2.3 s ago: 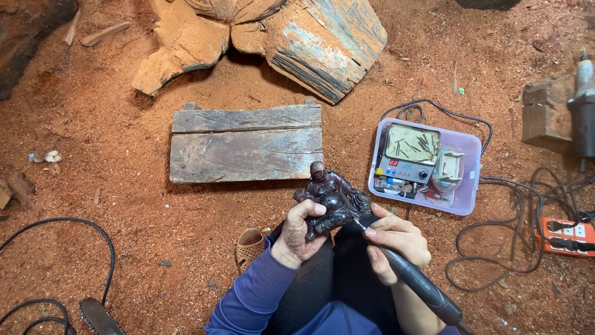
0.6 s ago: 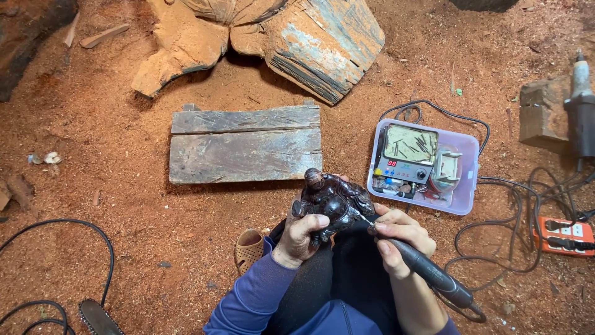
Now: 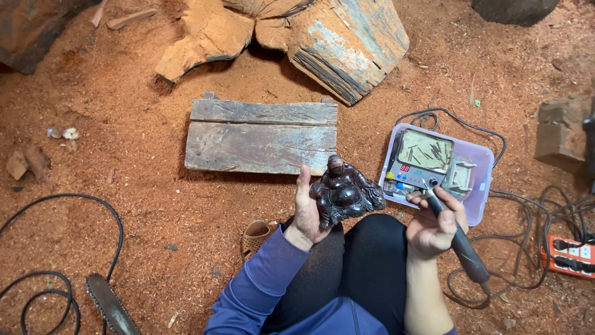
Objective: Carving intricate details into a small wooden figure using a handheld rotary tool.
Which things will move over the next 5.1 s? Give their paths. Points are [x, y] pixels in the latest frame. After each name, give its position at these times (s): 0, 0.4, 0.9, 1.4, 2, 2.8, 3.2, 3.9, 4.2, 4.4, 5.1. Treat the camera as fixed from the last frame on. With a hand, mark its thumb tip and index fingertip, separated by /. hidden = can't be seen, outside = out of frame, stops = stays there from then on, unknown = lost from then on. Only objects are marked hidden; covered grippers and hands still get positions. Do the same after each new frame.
small dark wooden Buddha figurine: [345, 193] [348, 198] [351, 193] [351, 191] [358, 199] [363, 202] [362, 199] [363, 202] [363, 204] [365, 204] [368, 208]
dark gray corded rotary carving handpiece: [456, 237] [449, 228] [448, 225] [446, 223] [449, 233] [398, 263] [404, 265] [394, 265] [393, 265] [392, 267] [415, 263]
left hand: [302, 166]/[346, 164] [309, 165]/[349, 171] [321, 163]/[351, 168] [319, 160]/[356, 165] [349, 222]/[366, 174] [352, 230]/[379, 178] [371, 235]/[379, 183] [371, 236]/[381, 186] [369, 241]/[379, 187] [367, 243]/[380, 187] [366, 236]/[378, 183]
right hand: [447, 211]/[442, 189] [436, 195]/[438, 180] [434, 191]/[439, 180] [432, 189]/[437, 178] [437, 197]/[443, 186] [364, 223]/[372, 209] [369, 222]/[377, 206] [363, 228]/[373, 213] [361, 234]/[367, 214] [359, 234]/[364, 216] [388, 225]/[403, 208]

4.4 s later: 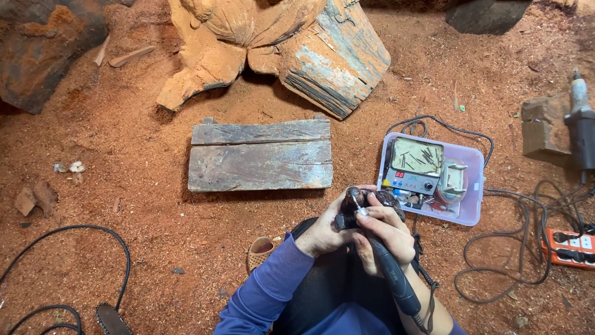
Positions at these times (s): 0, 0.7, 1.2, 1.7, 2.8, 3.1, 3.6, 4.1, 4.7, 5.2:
small dark wooden Buddha figurine: [359, 206] [364, 211] [368, 207] [355, 200] [366, 203] [352, 215] [346, 217] [346, 214] [348, 218] [350, 221]
dark gray corded rotary carving handpiece: [390, 263] [411, 258] [453, 238] [443, 234] [437, 209] [453, 248] [432, 260] [441, 253] [450, 252] [452, 254]
left hand: [363, 242]/[372, 190] [364, 237]/[371, 186] [337, 179]/[369, 192] [326, 174]/[363, 186] [377, 224]/[363, 190] [359, 232]/[357, 194] [348, 216]/[354, 204] [350, 236]/[353, 202] [354, 245]/[357, 200] [354, 250]/[359, 202]
right hand: [357, 235]/[360, 217] [383, 224]/[395, 207] [440, 203]/[446, 189] [424, 202]/[429, 187] [423, 179]/[419, 167] [422, 235]/[418, 214] [386, 240]/[385, 228] [394, 238]/[392, 227] [404, 240]/[398, 227] [403, 243]/[398, 232]

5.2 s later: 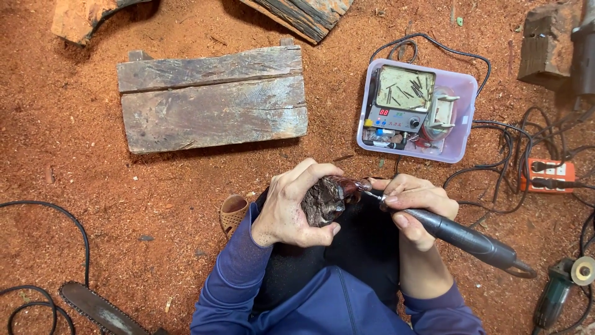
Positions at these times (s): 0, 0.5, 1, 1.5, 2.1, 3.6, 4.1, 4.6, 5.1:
small dark wooden Buddha figurine: [331, 197] [331, 199] [331, 199] [336, 184] [343, 179] [340, 175] [356, 196] [357, 201] [354, 174]
dark gray corded rotary carving handpiece: [452, 233] [454, 231] [457, 228] [461, 227] [435, 245] [447, 245] [465, 211] [463, 184] [460, 184]
left hand: [337, 232]/[342, 173] [338, 231]/[344, 174] [335, 228]/[346, 175] [329, 215]/[347, 172] [341, 207]/[332, 159] [346, 186]/[317, 163] [352, 205]/[333, 190] [361, 221]/[324, 173] [372, 234]/[351, 145]
right hand: [395, 218]/[388, 203] [398, 218]/[391, 203] [405, 219]/[396, 203] [411, 225]/[401, 205] [384, 225]/[381, 207] [406, 225]/[406, 211] [450, 185]/[458, 156] [446, 149]/[446, 127] [451, 144]/[454, 122]

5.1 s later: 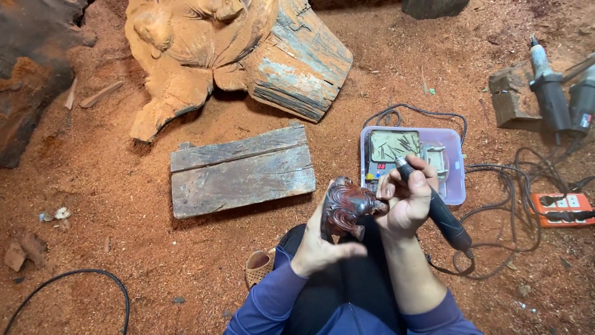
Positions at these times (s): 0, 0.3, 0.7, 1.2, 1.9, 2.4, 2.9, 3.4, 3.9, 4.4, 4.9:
small dark wooden Buddha figurine: [348, 207] [342, 199] [334, 202] [311, 197] [313, 198] [315, 198] [315, 199] [313, 200] [338, 208] [350, 198] [327, 201]
dark gray corded rotary carving handpiece: [435, 206] [430, 208] [419, 221] [403, 252] [398, 257] [395, 261] [399, 259] [402, 256] [418, 206] [434, 201] [414, 230]
left hand: [368, 254]/[342, 185] [359, 233]/[328, 188] [351, 217]/[320, 182] [334, 217]/[293, 183] [335, 216]/[293, 185] [335, 210]/[295, 183] [332, 209]/[294, 182] [335, 211]/[296, 182] [351, 221]/[320, 192] [322, 225]/[324, 181] [296, 192]/[320, 182]
right hand: [418, 174]/[416, 159] [412, 173]/[411, 159] [398, 188]/[398, 172] [365, 227]/[365, 207] [357, 230]/[357, 213] [356, 230]/[357, 214] [360, 229]/[361, 212] [364, 231]/[362, 213] [399, 177]/[396, 163] [423, 172]/[421, 155] [391, 206]/[392, 185]

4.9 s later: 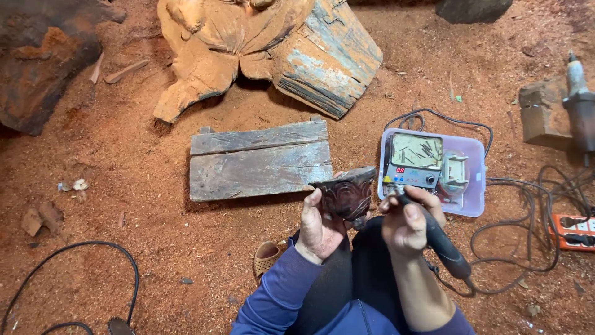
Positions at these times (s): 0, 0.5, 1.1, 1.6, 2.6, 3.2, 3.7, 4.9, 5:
dark gray corded rotary carving handpiece: [434, 234] [427, 246] [421, 250] [413, 252] [402, 253] [401, 252] [403, 251] [439, 256] [430, 263]
left hand: [316, 184]/[341, 177] [338, 204]/[344, 173] [343, 209]/[340, 170] [344, 211]/[338, 171] [346, 211]/[338, 173] [345, 210]/[340, 173] [352, 216]/[342, 179] [362, 219]/[356, 198] [360, 217]/[353, 200]
right hand: [412, 207]/[415, 187] [394, 215]/[399, 197] [384, 212]/[388, 198] [377, 216]/[380, 201] [366, 218]/[368, 204] [364, 217]/[369, 203] [365, 220]/[369, 204] [408, 237]/[409, 216] [399, 243]/[401, 220]

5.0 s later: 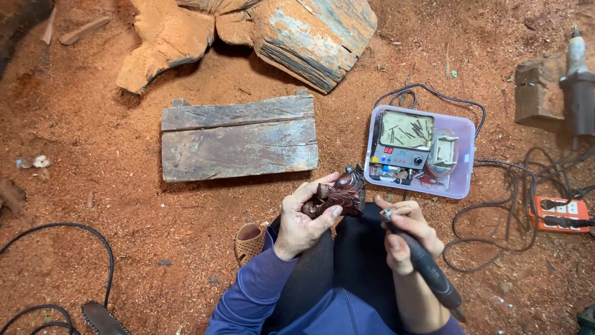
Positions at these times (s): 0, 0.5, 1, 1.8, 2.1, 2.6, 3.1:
small dark wooden Buddha figurine: [339, 195] [346, 202] [336, 217] [339, 223] [340, 222] [341, 217] [343, 205]
dark gray corded rotary carving handpiece: [422, 262] [411, 268] [428, 269] [420, 273] [422, 272] [429, 257] [437, 254]
left hand: [350, 212]/[343, 194] [342, 220]/[342, 186] [332, 213]/[329, 201] [331, 222]/[327, 209] [331, 222]/[328, 209] [321, 206]/[327, 189] [334, 183]/[332, 170]
right hand: [390, 239]/[393, 215] [375, 245]/[376, 227] [394, 255]/[390, 240] [381, 263]/[374, 243] [383, 263]/[376, 243] [398, 244]/[392, 221] [414, 229]/[414, 210]

